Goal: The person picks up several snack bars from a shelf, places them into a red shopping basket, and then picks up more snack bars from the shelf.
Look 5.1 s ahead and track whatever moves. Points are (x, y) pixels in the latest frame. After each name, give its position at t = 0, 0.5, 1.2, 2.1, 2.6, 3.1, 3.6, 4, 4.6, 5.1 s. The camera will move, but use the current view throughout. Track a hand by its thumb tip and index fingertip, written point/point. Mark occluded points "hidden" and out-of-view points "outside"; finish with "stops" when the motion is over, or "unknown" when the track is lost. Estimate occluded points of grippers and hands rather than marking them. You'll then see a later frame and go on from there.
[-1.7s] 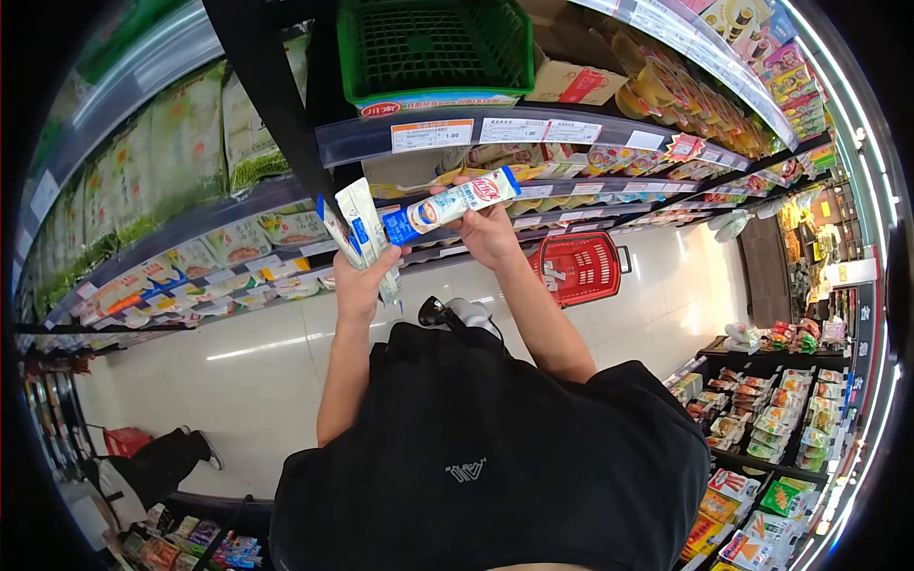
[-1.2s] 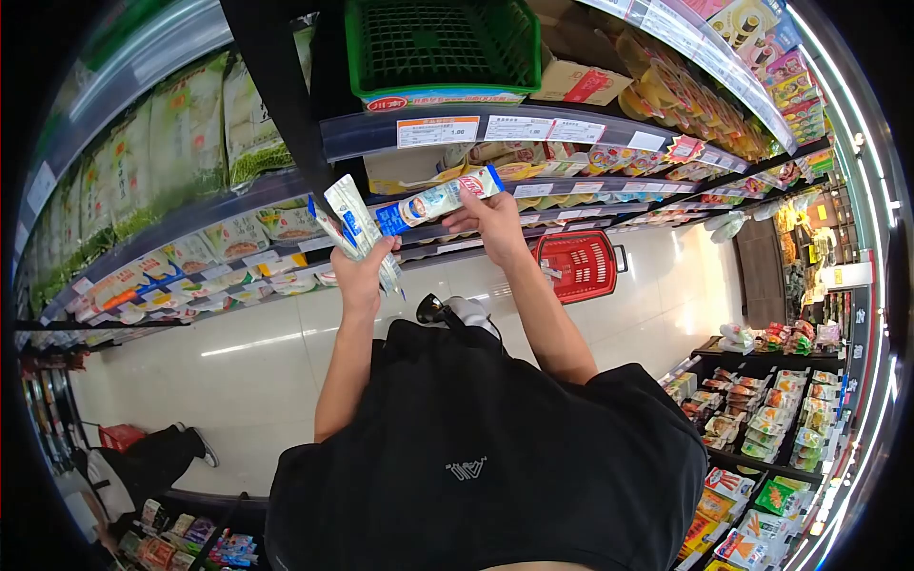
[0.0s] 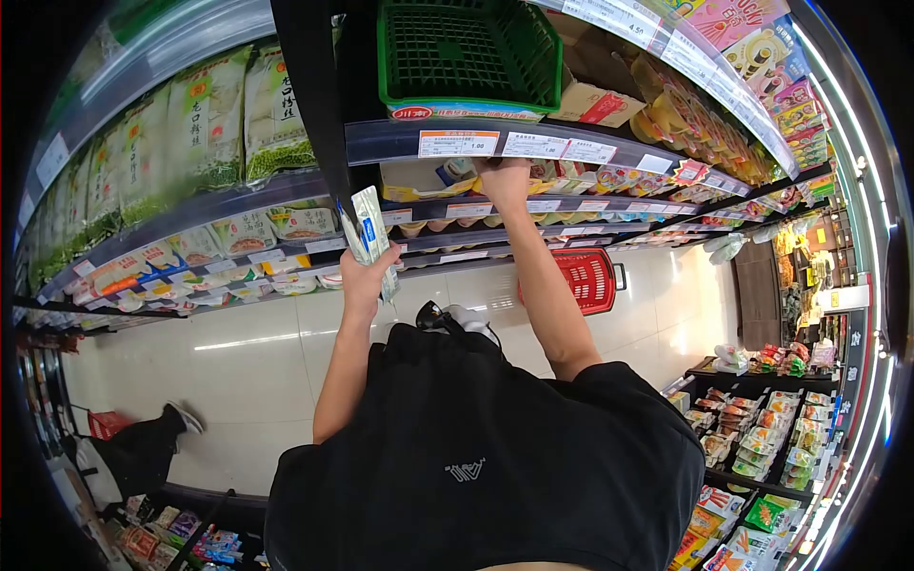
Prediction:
blue and white snack packet: hidden hidden hidden (480, 229) (529, 240) (547, 244) (511, 234) (496, 202) (464, 166) (462, 168)
bunch of blue and white snack packets: (367, 234) (368, 233) (395, 246) (450, 228) (490, 230) (514, 237) (451, 243) (417, 271) (407, 283) (413, 284)
left hand: (396, 249)/(392, 245) (395, 249)/(392, 245) (414, 257)/(411, 252) (470, 260)/(452, 238) (518, 253)/(500, 240) (541, 248)/(526, 243) (486, 244)/(471, 236) (439, 257)/(439, 264) (437, 280)/(431, 281) (444, 284)/(437, 283)
right hand: (473, 153)/(485, 140) (474, 153)/(489, 138) (442, 213)/(450, 208) (484, 241)/(469, 230) (550, 237)/(539, 237) (578, 232)/(570, 232) (551, 231)/(540, 205) (528, 201)/(520, 176) (481, 169)/(486, 153) (490, 181)/(495, 175)

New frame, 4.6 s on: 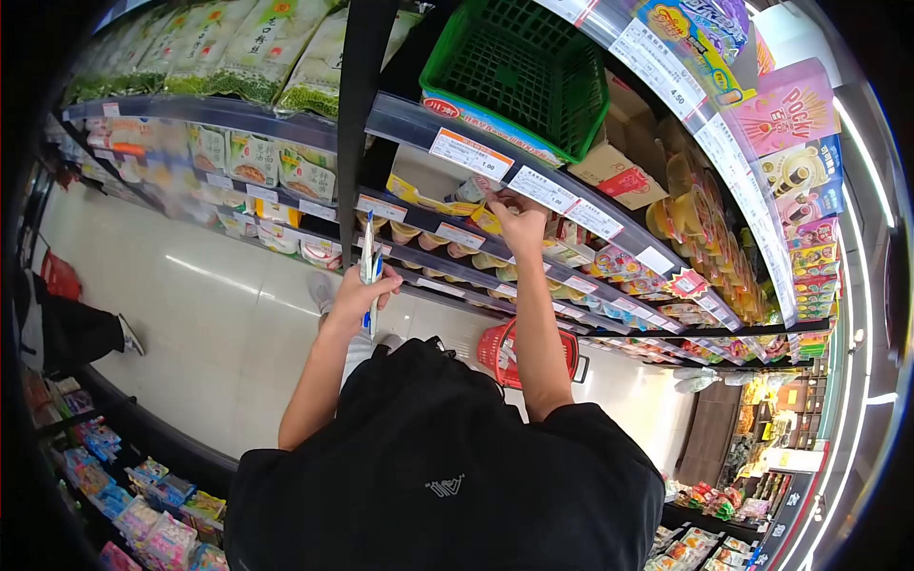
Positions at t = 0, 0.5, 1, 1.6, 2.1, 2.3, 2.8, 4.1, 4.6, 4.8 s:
blue and white snack packet: hidden hidden (441, 292) (464, 295) (465, 260) (466, 259) (455, 263) (431, 208) (405, 205) (399, 206)
bunch of blue and white snack packets: (370, 271) (375, 274) (412, 275) (423, 276) (407, 257) (412, 245) (399, 222) (388, 227) (364, 234) (360, 235)
left hand: (399, 281)/(394, 280) (404, 287)/(398, 284) (440, 305)/(437, 295) (444, 304)/(442, 303) (439, 269)/(439, 273) (442, 256)/(443, 264) (435, 224)/(426, 234) (419, 248)/(410, 247) (399, 250)/(390, 252) (392, 250)/(383, 253)
right hand: (487, 197)/(499, 185) (491, 211)/(499, 208) (462, 276)/(447, 256) (504, 281)/(492, 270) (498, 254)/(490, 254) (502, 257)/(492, 255) (471, 291)/(465, 282) (496, 179)/(508, 169) (481, 155)/(490, 141) (476, 149)/(486, 133)

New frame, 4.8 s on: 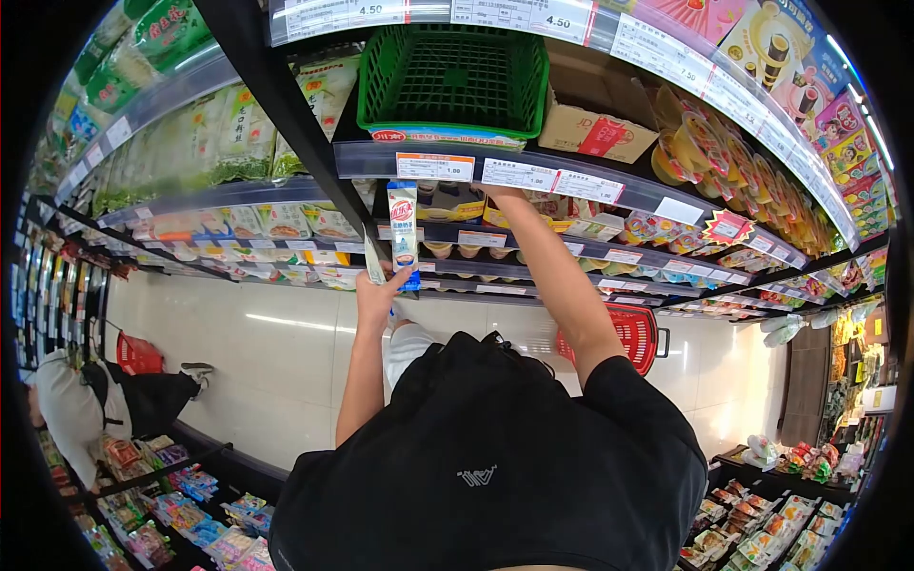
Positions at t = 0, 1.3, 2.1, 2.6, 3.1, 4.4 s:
blue and white snack packet: (404, 228) (396, 239) (400, 239) (398, 239) (408, 234) (430, 197)
right hand: (457, 155)/(464, 136) (423, 155)/(430, 130) (410, 198)/(418, 160) (436, 173)/(441, 150) (485, 154)/(495, 143) (463, 153)/(464, 149)

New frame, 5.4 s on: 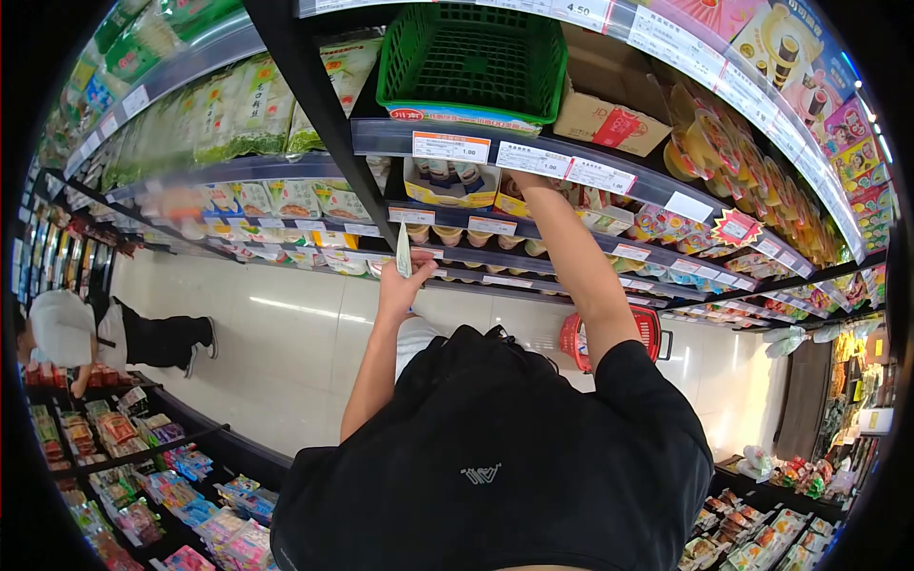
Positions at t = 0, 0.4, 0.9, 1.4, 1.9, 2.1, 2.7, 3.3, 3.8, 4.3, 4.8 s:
bunch of blue and white snack packets: (404, 254) (404, 251) (404, 251) (416, 252) (462, 230) (461, 236) (460, 221) (470, 179) hidden hidden hidden
left hand: (432, 265)/(429, 258) (435, 263)/(433, 255) (434, 261)/(431, 253) (430, 274)/(437, 255) (462, 264)/(467, 266) (460, 258)/(467, 273) (458, 241)/(471, 256) (467, 188)/(456, 183) (470, 191)/(465, 184) (467, 191)/(460, 182) (484, 207)/(487, 197)
right hand: (475, 132)/(480, 125) (478, 124)/(485, 116) (500, 128)/(508, 117) (461, 195)/(471, 183) (470, 213)/(472, 218) (478, 212)/(474, 219) (508, 162)/(497, 165) (526, 132)/(519, 136) (509, 171)/(505, 172) (489, 180)/(495, 177) (565, 342)/(570, 340)

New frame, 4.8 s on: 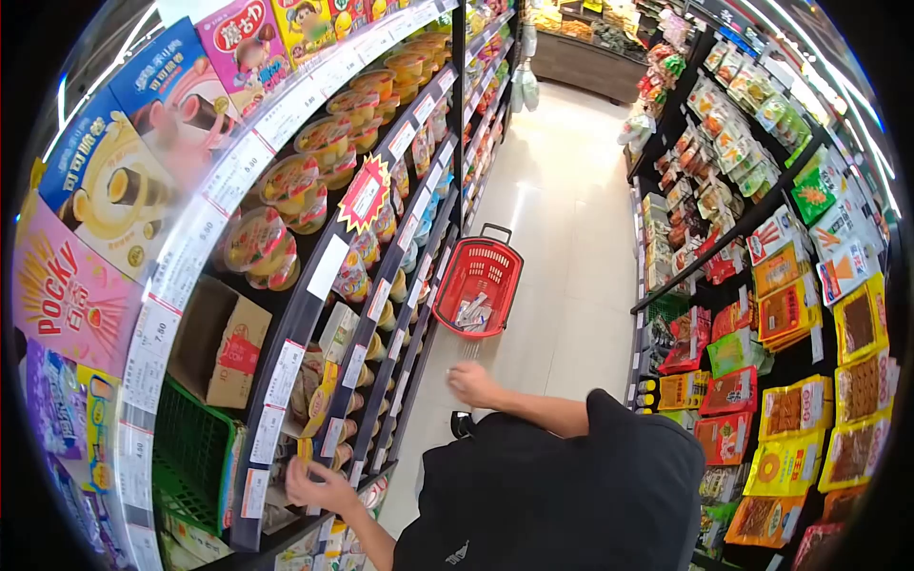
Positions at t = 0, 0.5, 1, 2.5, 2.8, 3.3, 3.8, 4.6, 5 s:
left hand: (307, 465)/(298, 461) (404, 421)/(406, 417) (444, 403)/(442, 402) (481, 322)/(475, 308) (482, 324)/(469, 305) (480, 321)/(464, 308) (481, 318)/(470, 313) (478, 314)/(472, 311) (473, 300)/(468, 301)
right hand: (452, 388)/(451, 382) (535, 413)/(538, 414) (554, 353)/(557, 355) (511, 272)/(510, 270) stops

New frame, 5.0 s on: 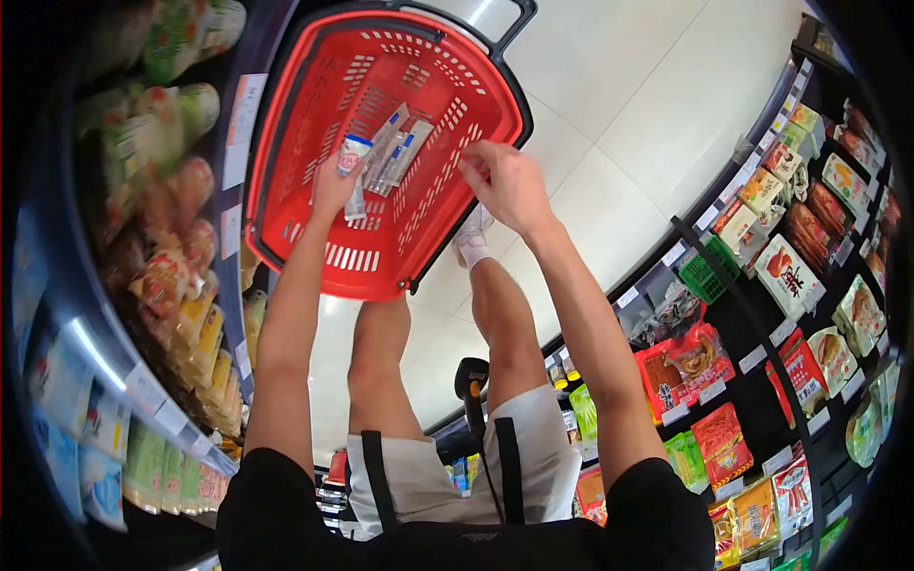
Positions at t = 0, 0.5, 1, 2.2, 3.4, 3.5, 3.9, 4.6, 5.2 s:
bunch of blue and white snack packets: (353, 171) (340, 488) outside outside outside outside outside outside outside
blue and white snack packet: hidden (410, 374) hidden (410, 531) (316, 526) (311, 515) outside outside outside
left hand: (361, 162)/(353, 156) (354, 461)/(335, 428) outside outside outside outside outside outside outside
right hand: (471, 163)/(474, 153) (425, 386)/(418, 343) unknown

